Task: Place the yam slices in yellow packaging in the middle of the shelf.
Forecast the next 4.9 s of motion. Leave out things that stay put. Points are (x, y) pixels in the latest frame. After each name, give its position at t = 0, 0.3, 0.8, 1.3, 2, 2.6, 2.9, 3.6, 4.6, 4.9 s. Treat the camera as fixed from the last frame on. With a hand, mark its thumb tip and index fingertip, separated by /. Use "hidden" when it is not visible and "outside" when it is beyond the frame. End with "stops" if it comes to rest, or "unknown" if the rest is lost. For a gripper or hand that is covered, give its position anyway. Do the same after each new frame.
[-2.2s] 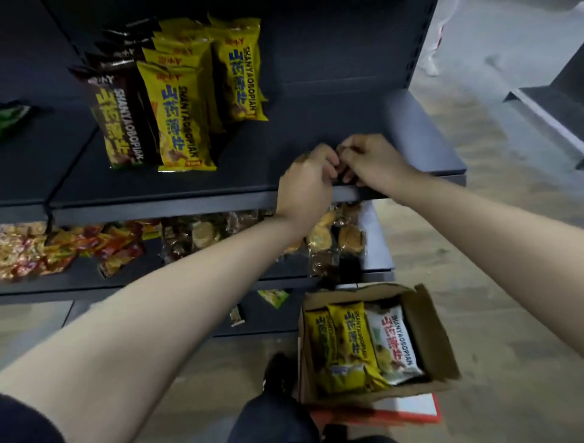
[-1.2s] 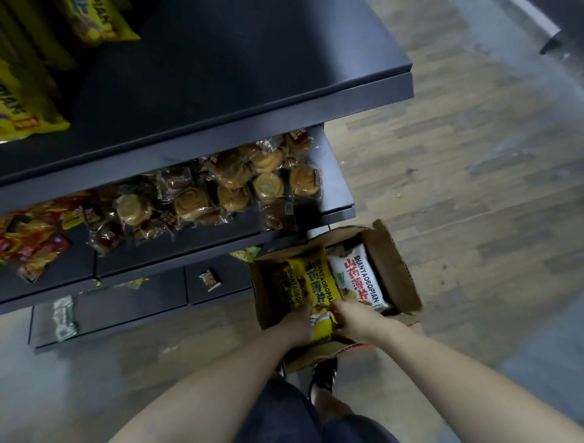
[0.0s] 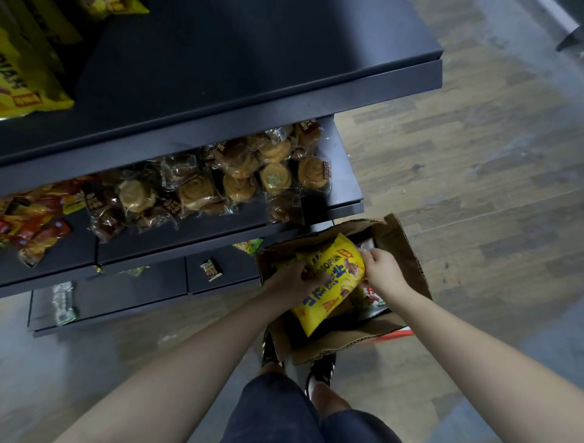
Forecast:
yellow yam slice bag: (328, 283) (344, 253) (322, 257) (320, 287) (314, 309) (311, 309) (324, 287) (323, 242) outside outside
yellow yam slice bag: (328, 291) (328, 291) (328, 291) (324, 274) (320, 259) (333, 277) (359, 276) (369, 257) outside outside
left hand: (328, 273)/(311, 269) (296, 248)/(303, 246) (308, 239)/(308, 231) (321, 252)/(300, 263) (311, 276)/(276, 282) (312, 279)/(291, 281) (324, 260)/(321, 266) (322, 192)/(292, 189) outside outside
right hand: (364, 248)/(361, 266) (383, 263)/(370, 268) (368, 282)/(358, 283) (325, 255)/(318, 264) (311, 279)/(333, 256) (328, 281)/(337, 253) (356, 276)/(348, 272) (332, 229)/(321, 216) outside outside

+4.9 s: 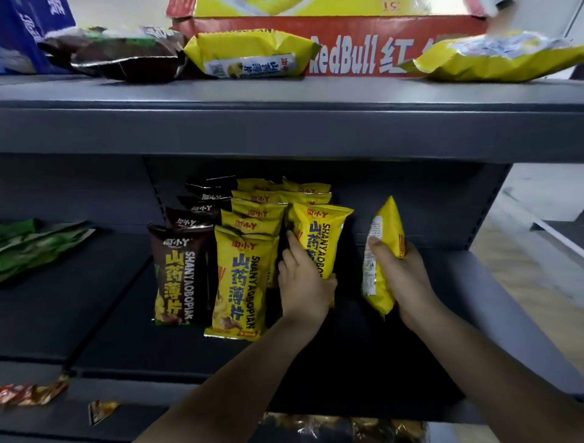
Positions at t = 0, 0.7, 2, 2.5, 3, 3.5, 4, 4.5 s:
yellow yam slice bag: (318, 245) (315, 245) (314, 211) stops
yellow yam slice bag: (384, 258) (361, 257) (321, 262) (311, 254) (311, 260) (306, 260) (306, 260) (311, 258)
left hand: (335, 272)/(286, 230) (329, 273)/(280, 238) (307, 229)/(300, 212) (316, 273)/(292, 253) (280, 306)/(299, 285) (267, 297)/(223, 260) (271, 296)/(215, 259) (320, 288)/(284, 246)
right hand: (370, 235)/(378, 236) (349, 236)/(357, 235) (292, 286)/(338, 246) (296, 273)/(324, 245) (293, 285)/(336, 246) (262, 297)/(269, 274) (276, 285)/(283, 264) (309, 292)/(331, 253)

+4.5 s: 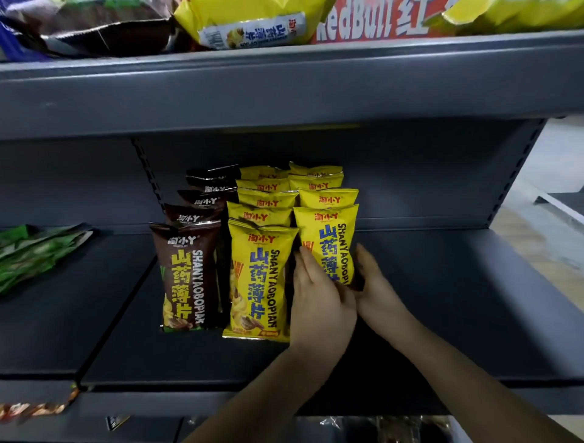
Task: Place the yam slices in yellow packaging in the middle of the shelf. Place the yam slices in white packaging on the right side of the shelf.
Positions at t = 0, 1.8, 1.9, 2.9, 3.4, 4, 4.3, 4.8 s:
yellow yam slice bag: (328, 248) (320, 236) stops
left hand: (340, 280)/(298, 237) outside outside outside unknown
right hand: (327, 284)/(347, 241) outside outside outside outside outside outside outside

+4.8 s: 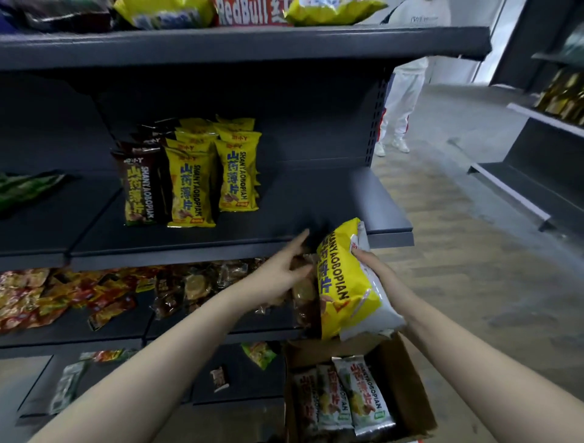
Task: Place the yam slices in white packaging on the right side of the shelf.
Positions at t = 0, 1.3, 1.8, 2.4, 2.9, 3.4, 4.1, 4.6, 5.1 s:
yellow yam slice bag: (345, 279) (232, 187) (238, 181) (237, 178) (232, 182) (234, 187) stops
white yam slice bag: (379, 306) (267, 208) (283, 192) (273, 190) (274, 190) (263, 197) (267, 179) (287, 166) (285, 145)
left hand: (315, 264)/(311, 230) (248, 205)/(211, 170) (254, 191)/(205, 160) (256, 205)/(220, 175) (253, 222)/(228, 180) (204, 210)/(168, 181) (235, 152)/(226, 140) (277, 129)/(277, 124) (292, 107)/(290, 104)
right hand: (349, 247)/(334, 249) (236, 183)/(240, 173) (260, 164)/(275, 164) (241, 168)/(266, 161) (243, 165)/(268, 162) (233, 182)/(256, 170) (234, 168)/(270, 154) (269, 177)/(284, 158) (282, 163)/(290, 155)

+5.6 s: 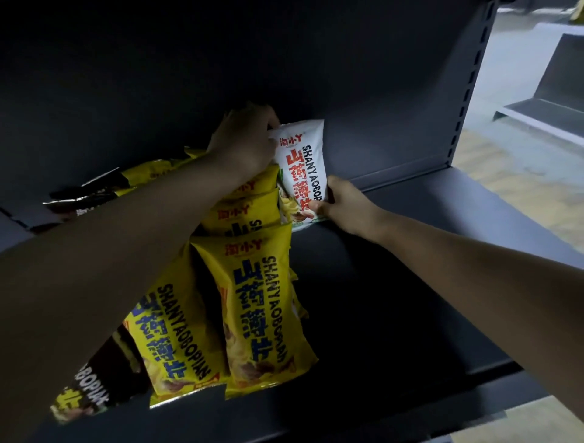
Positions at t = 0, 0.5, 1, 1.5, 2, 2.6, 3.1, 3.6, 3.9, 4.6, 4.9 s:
white yam slice bag: (300, 174) (300, 171) (286, 150) stops
left hand: (274, 133)/(277, 121) (264, 123)/(268, 108) (392, 225)/(421, 212) outside outside outside outside outside outside outside outside/(478, 391)
right hand: (308, 202)/(309, 190) (324, 187)/(329, 185) (378, 225)/(376, 241) outside outside outside outside outside outside outside outside

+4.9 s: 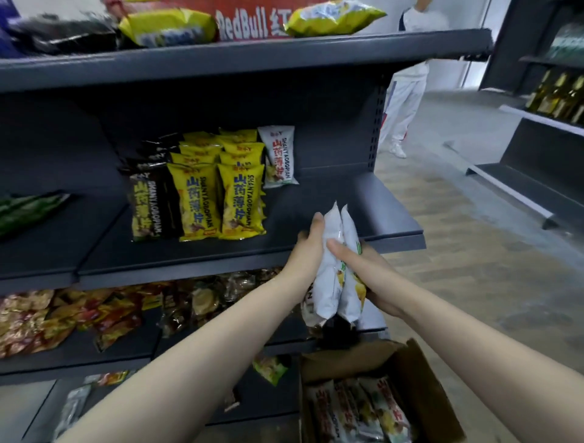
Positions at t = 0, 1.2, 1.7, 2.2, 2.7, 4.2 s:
white yam slice bag: (328, 265) (297, 165) (281, 161) (279, 148) (278, 151) (276, 138)
white yam slice bag: (351, 265) (325, 176) (307, 177) (292, 171) (298, 157) (283, 164)
left hand: (319, 211)/(321, 226) (310, 187)/(275, 154) (287, 179)/(264, 163) (285, 188)/(265, 170) (293, 189)/(273, 163) (298, 191)/(264, 173)
right hand: (324, 242)/(324, 240) (307, 157)/(320, 154) (294, 162)/(309, 152) (274, 165)/(297, 153) (283, 157)/(310, 143) (273, 159)/(286, 157)

